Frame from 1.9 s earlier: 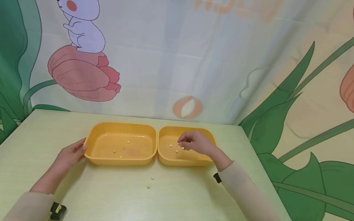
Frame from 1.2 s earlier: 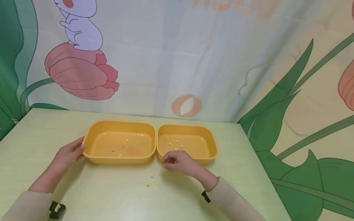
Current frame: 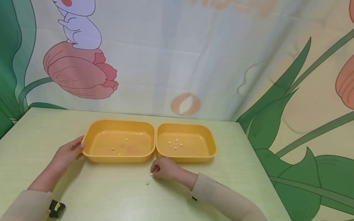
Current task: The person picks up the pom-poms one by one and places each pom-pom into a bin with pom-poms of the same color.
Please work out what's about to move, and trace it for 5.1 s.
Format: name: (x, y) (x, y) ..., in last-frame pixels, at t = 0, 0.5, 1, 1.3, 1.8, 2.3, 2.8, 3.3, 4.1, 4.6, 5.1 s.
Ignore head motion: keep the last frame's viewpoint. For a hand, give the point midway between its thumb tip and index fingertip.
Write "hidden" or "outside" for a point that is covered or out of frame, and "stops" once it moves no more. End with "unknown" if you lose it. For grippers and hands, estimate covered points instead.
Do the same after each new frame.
small white pom-pom: (152, 174) (152, 175) (158, 175) (161, 173) (170, 164) (180, 143) (182, 137) (182, 139) (188, 144) stops
right hand: (155, 170) (156, 171) (161, 171) (164, 169) (172, 160) (180, 142) (183, 135) (183, 137) (188, 143) stops

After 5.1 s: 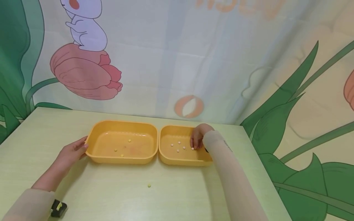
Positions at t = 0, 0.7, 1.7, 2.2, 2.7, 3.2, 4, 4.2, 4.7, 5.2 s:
small yellow pom-pom: (149, 185) (149, 185) (149, 185) (149, 185) (149, 185) (149, 185) (148, 184) (149, 183) (148, 171) (143, 149)
right hand: (193, 146) (191, 138) (184, 141) (168, 164) (157, 176) (154, 179) (153, 179) (153, 178) (153, 168) (148, 148)

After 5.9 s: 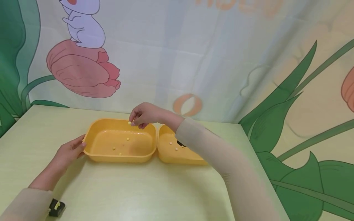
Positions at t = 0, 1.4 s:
small yellow pom-pom: (130, 123) (118, 134)
right hand: (135, 124) (124, 132)

